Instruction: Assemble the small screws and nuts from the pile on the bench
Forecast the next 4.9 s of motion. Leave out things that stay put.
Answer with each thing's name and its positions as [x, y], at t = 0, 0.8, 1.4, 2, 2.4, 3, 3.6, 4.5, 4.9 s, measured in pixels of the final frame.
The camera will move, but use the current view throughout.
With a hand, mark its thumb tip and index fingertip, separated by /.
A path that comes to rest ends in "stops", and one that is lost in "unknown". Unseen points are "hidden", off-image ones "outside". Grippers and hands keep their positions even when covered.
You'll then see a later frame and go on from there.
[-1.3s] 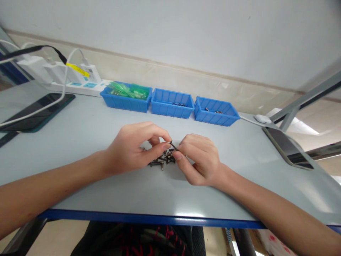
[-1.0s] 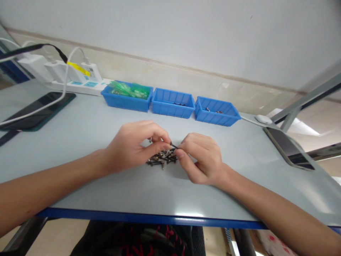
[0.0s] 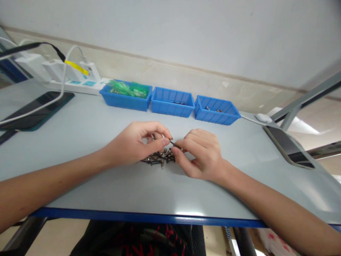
small black screw: [175, 145] [175, 141] [175, 139] [172, 139] [173, 139] [173, 139] [168, 135] hidden hidden
pile of screws and nuts: [160, 157] [160, 157] [160, 157] [160, 157] [160, 157] [160, 157] [160, 157] [157, 155] [162, 135]
left hand: [168, 141]/[169, 142] [168, 141]/[167, 140] [165, 140]/[165, 139] [166, 139]/[165, 140] [167, 139]/[166, 138] [165, 137]/[165, 140] [165, 136]/[164, 137] [154, 168]/[161, 138] [157, 136]/[166, 133]
right hand: [173, 149]/[177, 154] [176, 145]/[174, 146] [175, 144]/[173, 142] [174, 144]/[173, 149] [174, 144]/[172, 143] [173, 142]/[171, 142] [176, 141]/[172, 140] [166, 186]/[159, 130] [157, 160]/[153, 121]

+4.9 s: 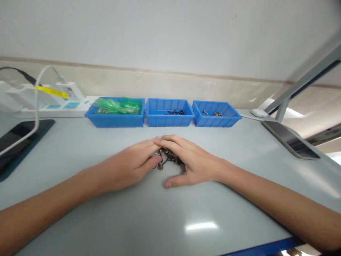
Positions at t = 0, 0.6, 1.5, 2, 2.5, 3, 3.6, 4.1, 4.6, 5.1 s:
small black screw: hidden hidden hidden hidden hidden [173, 178] [171, 171] [170, 166] [172, 170] [172, 173]
left hand: [161, 158]/[171, 152] [133, 146]/[148, 139] [148, 147]/[148, 149] [155, 151]/[155, 156] [162, 159]/[160, 166] [144, 148]/[145, 152] [152, 158]/[152, 161] [161, 169]/[164, 169] [161, 168]/[162, 169] [164, 172]/[166, 173]
right hand: [168, 189]/[155, 143] [166, 176]/[157, 150] [166, 175]/[158, 156] [167, 163]/[167, 152] [172, 164]/[170, 161] [174, 179]/[185, 184] [171, 181]/[181, 186] [172, 171]/[170, 166] [176, 175]/[183, 181] [177, 176]/[187, 185]

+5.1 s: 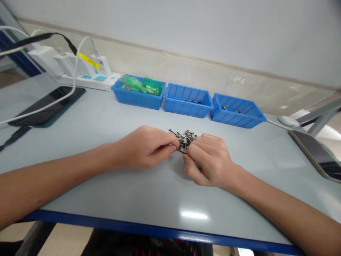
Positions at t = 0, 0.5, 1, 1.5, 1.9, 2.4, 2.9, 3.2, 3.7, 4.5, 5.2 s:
small black screw: [181, 151] [181, 149] [181, 152] [181, 152] [181, 150] [182, 150] [182, 150] [182, 150] [181, 147] [180, 142] [180, 144]
left hand: [173, 149]/[175, 152] [171, 148]/[179, 149] [172, 150]/[179, 151] [172, 149]/[179, 152] [173, 153]/[177, 152] [173, 147]/[177, 147] [173, 149]/[176, 148] [173, 150]/[175, 149] [172, 145]/[173, 144] [171, 144]/[174, 140] [172, 144]/[172, 143]
right hand: [186, 155]/[193, 166] [187, 152]/[190, 162] [188, 155]/[194, 166] [187, 154]/[194, 166] [184, 153]/[190, 163] [187, 153]/[192, 164] [187, 153]/[192, 163] [186, 154]/[191, 164] [181, 156]/[186, 152] [184, 147]/[183, 146] [181, 146]/[183, 145]

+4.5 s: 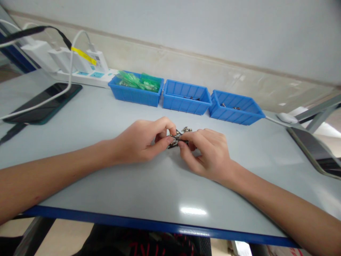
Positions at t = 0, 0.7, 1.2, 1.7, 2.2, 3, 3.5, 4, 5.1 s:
right hand: [181, 144]/[180, 142] [179, 143]/[180, 142] [178, 144]/[179, 141] [181, 144]/[181, 142] [181, 144]/[181, 143] [181, 144]/[182, 145] [174, 146]/[182, 144] [177, 144]/[183, 145] [177, 144]/[183, 145]

